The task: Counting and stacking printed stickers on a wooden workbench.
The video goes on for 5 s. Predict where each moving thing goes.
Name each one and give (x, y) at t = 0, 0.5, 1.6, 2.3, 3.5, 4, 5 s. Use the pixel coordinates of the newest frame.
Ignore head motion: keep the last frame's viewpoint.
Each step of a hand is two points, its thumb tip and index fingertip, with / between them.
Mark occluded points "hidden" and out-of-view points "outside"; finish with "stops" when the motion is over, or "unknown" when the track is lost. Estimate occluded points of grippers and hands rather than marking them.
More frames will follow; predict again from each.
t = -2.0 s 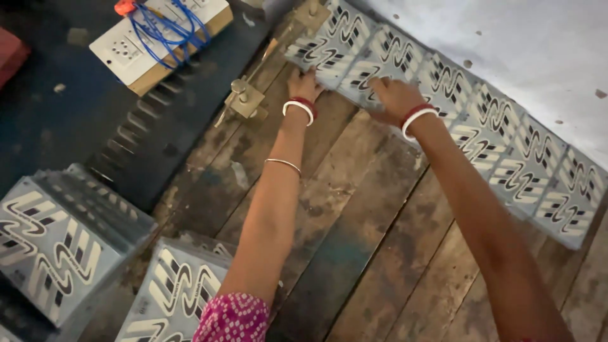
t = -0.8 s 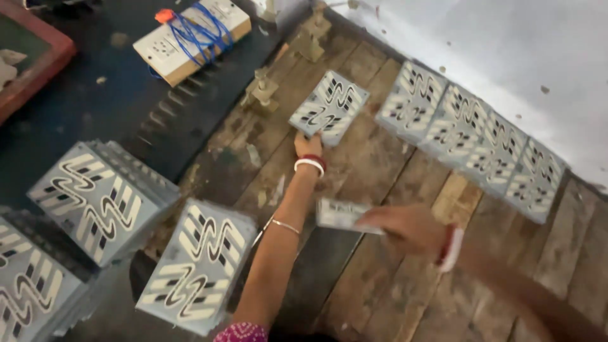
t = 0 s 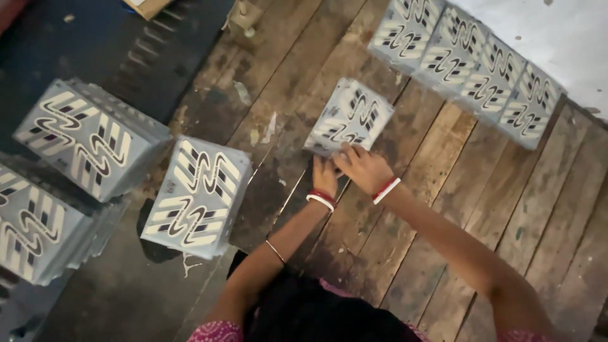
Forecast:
bundle of printed sticker sheets: (346, 123) (342, 119) (357, 117) (348, 122) (351, 118) (347, 119) (350, 112)
printed sticker sheet: (406, 30) (406, 30) (421, 18) (357, 111) hidden hidden hidden
printed sticker sheet: (453, 53) (453, 53) (453, 53) (453, 53) (466, 37) hidden hidden
printed sticker sheet: (493, 80) (493, 80) (493, 80) (493, 80) (493, 80) (493, 80) (501, 67)
left hand: (330, 161)/(328, 151) (322, 151)/(327, 148) (335, 146)/(340, 139) (332, 154)/(336, 148) (336, 148)/(335, 140) (332, 148)/(330, 143) (333, 140)/(328, 131)
right hand: (346, 168)/(339, 156) (346, 166)/(341, 148) (409, 66)/(407, 37) (358, 145)/(345, 122) (477, 67)/(475, 61) (376, 139)/(379, 118) (485, 103)/(491, 82)

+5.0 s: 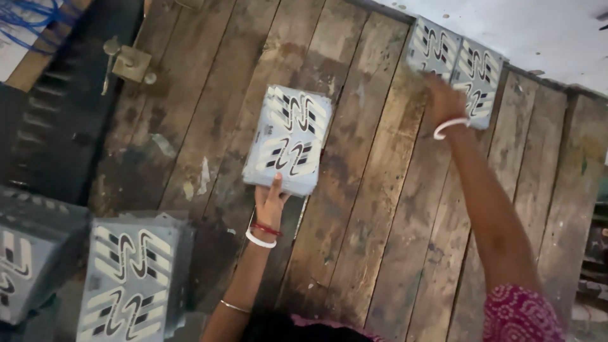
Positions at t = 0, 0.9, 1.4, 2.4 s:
printed sticker sheet: (476, 83) (476, 83) (476, 80) (304, 101)
right hand: (425, 94)/(426, 72) (392, 134)/(408, 104) (446, 116)/(445, 98) (319, 123)/(314, 114)

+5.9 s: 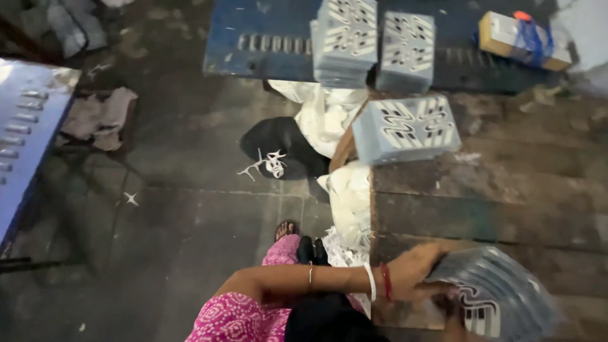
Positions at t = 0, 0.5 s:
bundle of printed sticker sheets: (499, 293) (456, 291)
left hand: (452, 290)/(453, 246) (431, 290)/(430, 251)
right hand: (458, 306)/(452, 306) (429, 294)/(449, 291)

